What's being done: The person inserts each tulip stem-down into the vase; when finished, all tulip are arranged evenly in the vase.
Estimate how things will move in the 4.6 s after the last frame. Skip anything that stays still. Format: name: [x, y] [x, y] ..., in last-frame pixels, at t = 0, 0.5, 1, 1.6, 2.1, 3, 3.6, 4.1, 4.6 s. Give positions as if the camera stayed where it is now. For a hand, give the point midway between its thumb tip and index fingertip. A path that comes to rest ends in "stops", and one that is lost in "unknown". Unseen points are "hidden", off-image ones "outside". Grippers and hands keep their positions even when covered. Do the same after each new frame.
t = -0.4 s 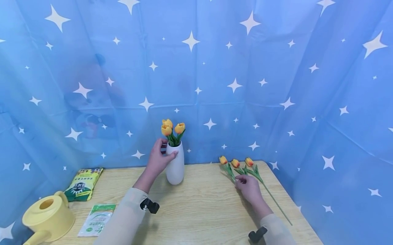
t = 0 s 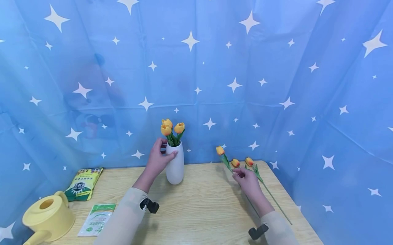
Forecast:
yellow-orange tulip: [230, 168] [235, 154] [238, 152] [238, 148] [237, 145] [236, 127] [227, 118] [213, 116] [201, 120]
right hand: [238, 173] [241, 162] [241, 157] [239, 154] [234, 149] [228, 128] [220, 120] [210, 119] [198, 124]

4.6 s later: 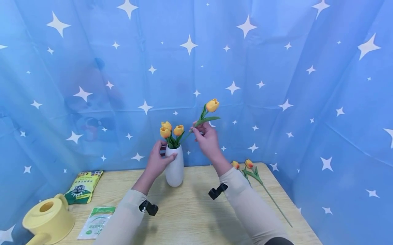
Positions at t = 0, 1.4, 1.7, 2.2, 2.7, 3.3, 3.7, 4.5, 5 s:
yellow-orange tulip: [200, 122] [180, 139] stops
right hand: [197, 126] [184, 140] [184, 141] [185, 143] [196, 148] [218, 156] [232, 163] [251, 175] [254, 183]

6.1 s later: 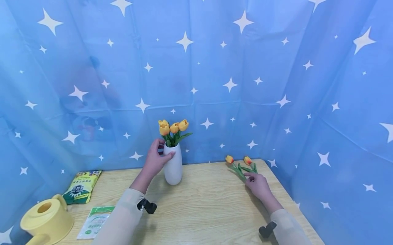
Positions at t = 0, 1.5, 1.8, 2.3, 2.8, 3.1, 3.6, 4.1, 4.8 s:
yellow-orange tulip: [244, 178] [241, 154] [243, 151] [242, 144] [236, 136] [233, 130] [224, 117] [209, 121] [188, 131]
right hand: [250, 179] [241, 158] [240, 154] [238, 148] [232, 140] [228, 133] [217, 121] [203, 124] [186, 135]

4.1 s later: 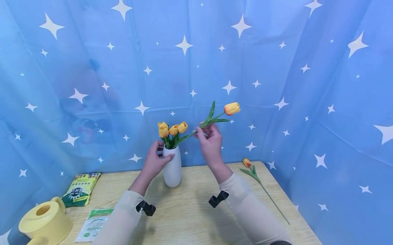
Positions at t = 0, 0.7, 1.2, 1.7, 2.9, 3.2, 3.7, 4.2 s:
yellow-orange tulip: [208, 122] [187, 133] [181, 137] [177, 140] [174, 143] stops
right hand: [202, 126] [185, 137] [181, 143] [180, 146] [181, 148] [184, 148] [195, 155] [219, 166]

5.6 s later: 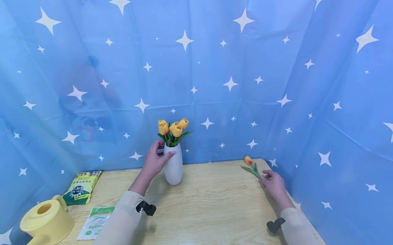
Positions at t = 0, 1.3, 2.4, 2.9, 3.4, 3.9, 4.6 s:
yellow-orange tulip: [259, 177] [259, 176] [245, 153] [245, 151] [243, 148] [237, 141] [228, 124]
right hand: [267, 176] [266, 178] [250, 158] [246, 155] [241, 150] [234, 142] [224, 126]

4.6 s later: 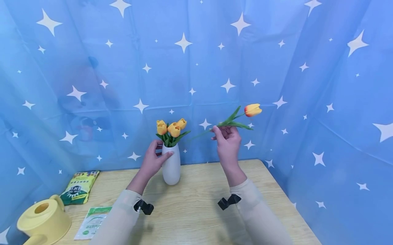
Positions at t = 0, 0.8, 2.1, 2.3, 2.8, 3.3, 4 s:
yellow-orange tulip: [225, 123] [210, 121] [184, 135] [182, 135] [180, 136] [177, 138] [177, 139]
right hand: [221, 126] [207, 124] [183, 140] [183, 138] [183, 141] [181, 142] [180, 145]

